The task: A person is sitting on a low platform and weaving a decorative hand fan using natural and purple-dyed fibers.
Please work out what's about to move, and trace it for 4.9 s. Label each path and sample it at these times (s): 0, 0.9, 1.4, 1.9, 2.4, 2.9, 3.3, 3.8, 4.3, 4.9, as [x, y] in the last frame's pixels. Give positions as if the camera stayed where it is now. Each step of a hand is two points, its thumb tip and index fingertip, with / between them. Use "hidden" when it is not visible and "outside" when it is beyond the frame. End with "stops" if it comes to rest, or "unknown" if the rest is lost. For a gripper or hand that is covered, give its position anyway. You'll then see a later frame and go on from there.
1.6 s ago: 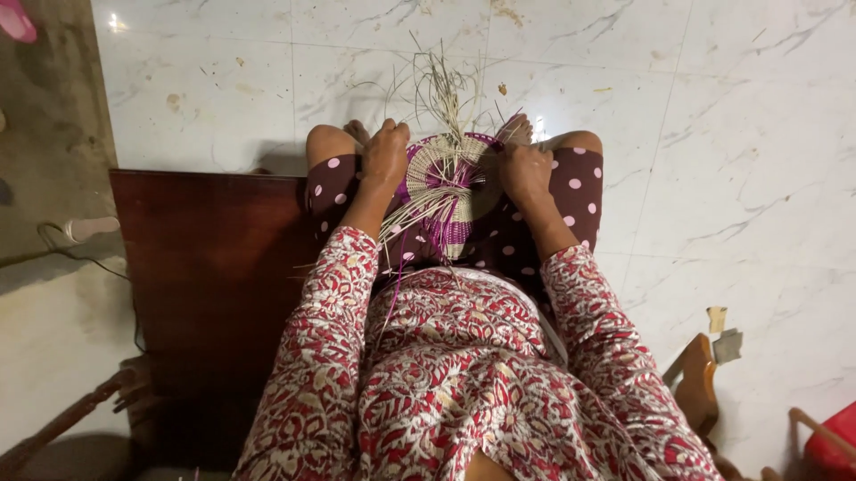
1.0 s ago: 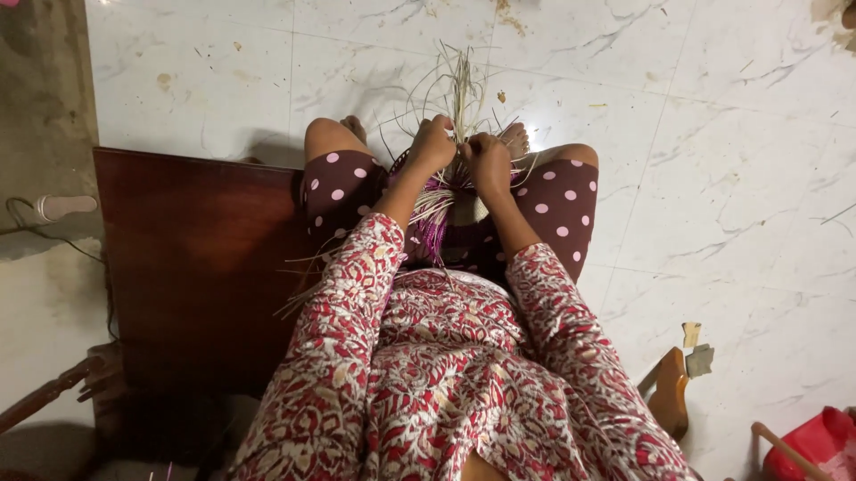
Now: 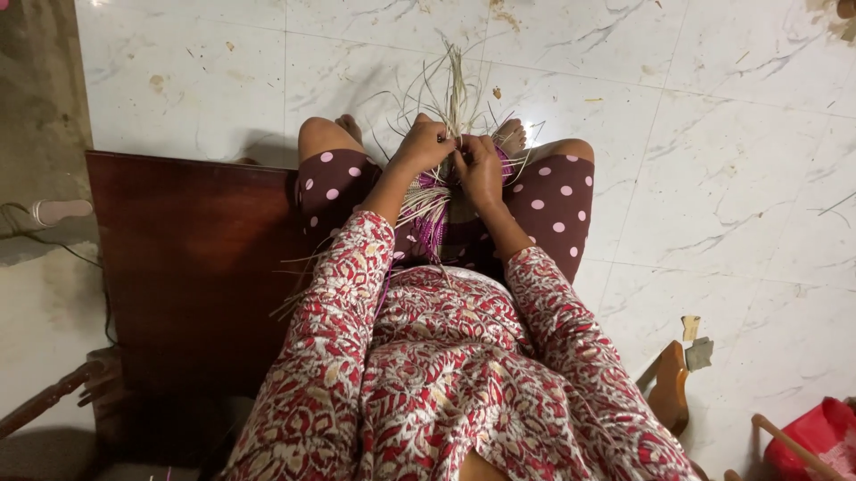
left hand: [453, 147]/[444, 147] [487, 125]/[458, 132] [484, 119]/[468, 134] [484, 127]/[458, 128] [494, 117]/[470, 137] [490, 110]/[474, 134] [478, 102]/[471, 107] [454, 104]/[454, 108] [445, 148]/[451, 145] [464, 148]/[457, 146]

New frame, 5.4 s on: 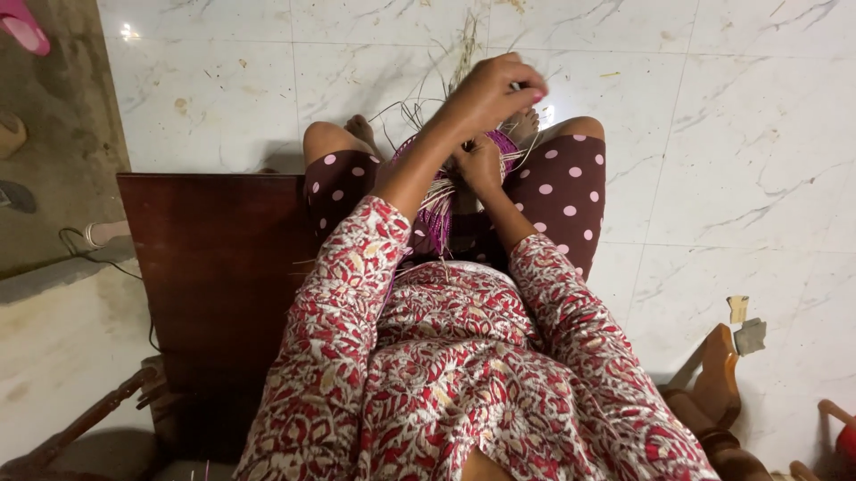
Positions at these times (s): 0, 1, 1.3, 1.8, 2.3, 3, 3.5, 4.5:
left hand: [542, 93]/[544, 94] [459, 147]/[467, 140] [468, 140]/[468, 138] [467, 140]/[466, 145] [451, 138]/[452, 142] [446, 135]/[449, 144] [439, 137]/[440, 134] [416, 135]/[411, 145]
right hand: [450, 140]/[465, 155] [466, 144]/[467, 141] [471, 137]/[463, 138] [473, 127]/[473, 136] [469, 130]/[474, 134] [570, 76]/[594, 55] [473, 150]/[472, 146] [495, 144]/[503, 148]

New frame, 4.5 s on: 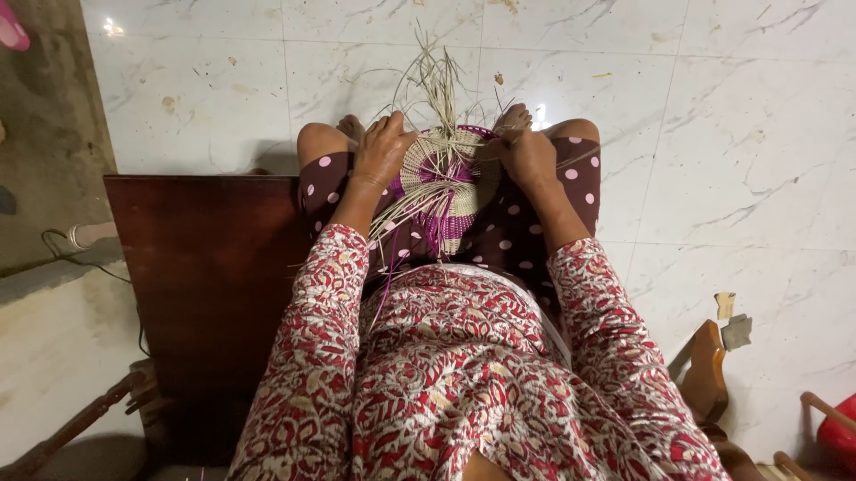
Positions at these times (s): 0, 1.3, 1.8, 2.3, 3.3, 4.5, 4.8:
left hand: [412, 133]/[407, 143] [450, 138]/[445, 124] [454, 133]/[448, 129] [456, 138]/[441, 137] [453, 136]/[447, 133] [491, 87]/[489, 87] [490, 90]/[490, 88]
right hand: [491, 143]/[499, 147] [465, 148]/[472, 146] [464, 147]/[471, 145] [469, 145]/[474, 142] [461, 141]/[461, 134] [458, 132]/[462, 140] [453, 127]/[462, 141]

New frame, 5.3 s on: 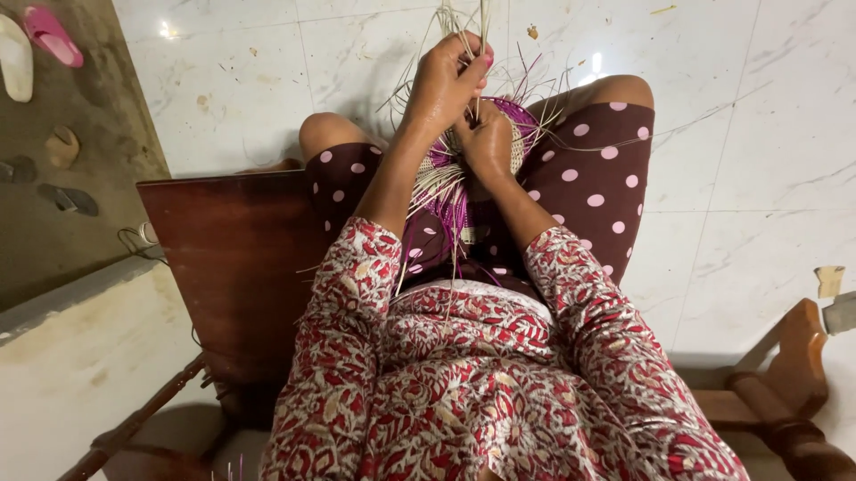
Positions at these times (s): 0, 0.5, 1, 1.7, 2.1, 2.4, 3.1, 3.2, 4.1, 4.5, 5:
purple and natural woven fiber fan: [464, 164] [461, 164] [470, 165] [469, 174] [461, 174] [454, 171] [446, 163] [445, 163] [445, 163] stops
left hand: [487, 59]/[488, 63] [478, 45]/[465, 40] [467, 122]/[473, 118] [471, 121]/[475, 115] [471, 139]/[468, 139] [451, 131]/[452, 131] [435, 117]/[440, 118] [434, 118]/[437, 118] [404, 121]/[404, 124] [402, 119]/[402, 114] [400, 120]/[402, 115]
right hand: [456, 111]/[473, 130] [472, 103]/[467, 112] [482, 111]/[479, 115] [474, 118]/[474, 115] [467, 109]/[474, 122] [457, 122]/[464, 127] [465, 122]/[465, 114] [456, 128]/[464, 127] [463, 135]/[480, 142] [494, 124]/[505, 129] [495, 126]/[510, 134]

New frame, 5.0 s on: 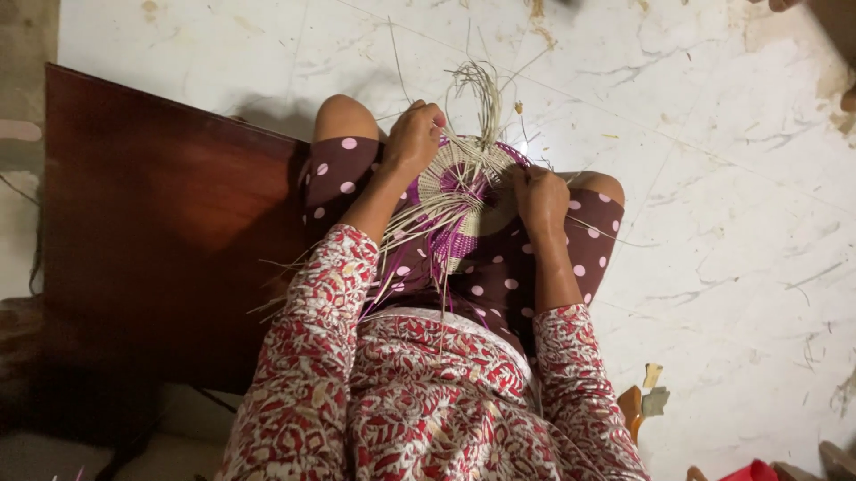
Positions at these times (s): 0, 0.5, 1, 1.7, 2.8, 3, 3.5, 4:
left hand: [438, 133]/[442, 129] [438, 132]/[440, 130] [440, 123]/[454, 110] [486, 138]/[478, 136] [485, 141]/[473, 139] [490, 140]/[476, 138] [510, 128]/[487, 135] [519, 109]/[487, 131]
right hand: [514, 173]/[521, 185] [514, 174]/[521, 184] [530, 158]/[537, 149] [491, 147]/[495, 146] [483, 152]/[490, 153] [482, 147]/[491, 152] [491, 151]/[488, 152] [490, 151]/[483, 147]

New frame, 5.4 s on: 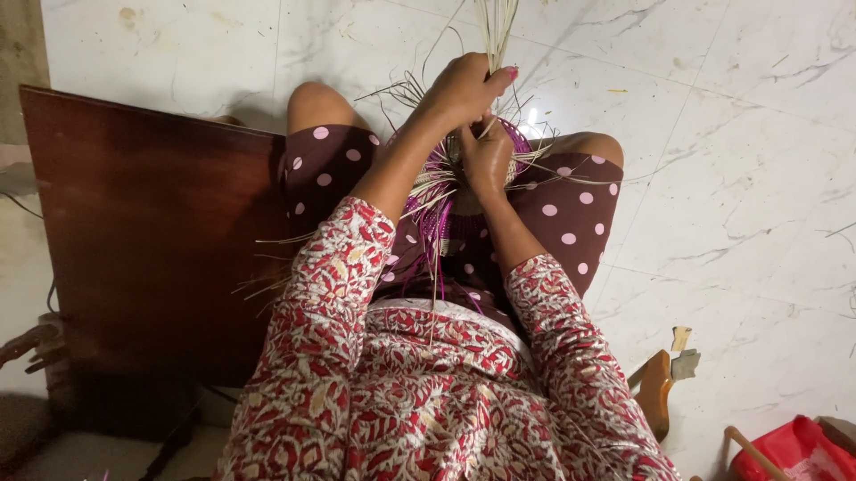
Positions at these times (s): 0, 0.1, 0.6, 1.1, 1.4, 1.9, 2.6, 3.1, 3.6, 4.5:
left hand: [514, 75]/[492, 97] [515, 73]/[494, 99] [509, 62]/[500, 82] [476, 73]/[469, 81] [473, 124]/[473, 121] [480, 132]/[484, 137] [495, 131]/[497, 134] [482, 130]/[478, 129] [469, 121]/[465, 123] [462, 123]/[466, 115]
right hand: [459, 118]/[462, 133] [460, 121]/[463, 132] [465, 125]/[465, 137] [484, 120]/[485, 122] [484, 121]/[485, 120] [493, 111]/[477, 113] [470, 140]/[469, 146] [491, 110]/[490, 120] [492, 117]/[493, 126] [489, 127]/[492, 136]

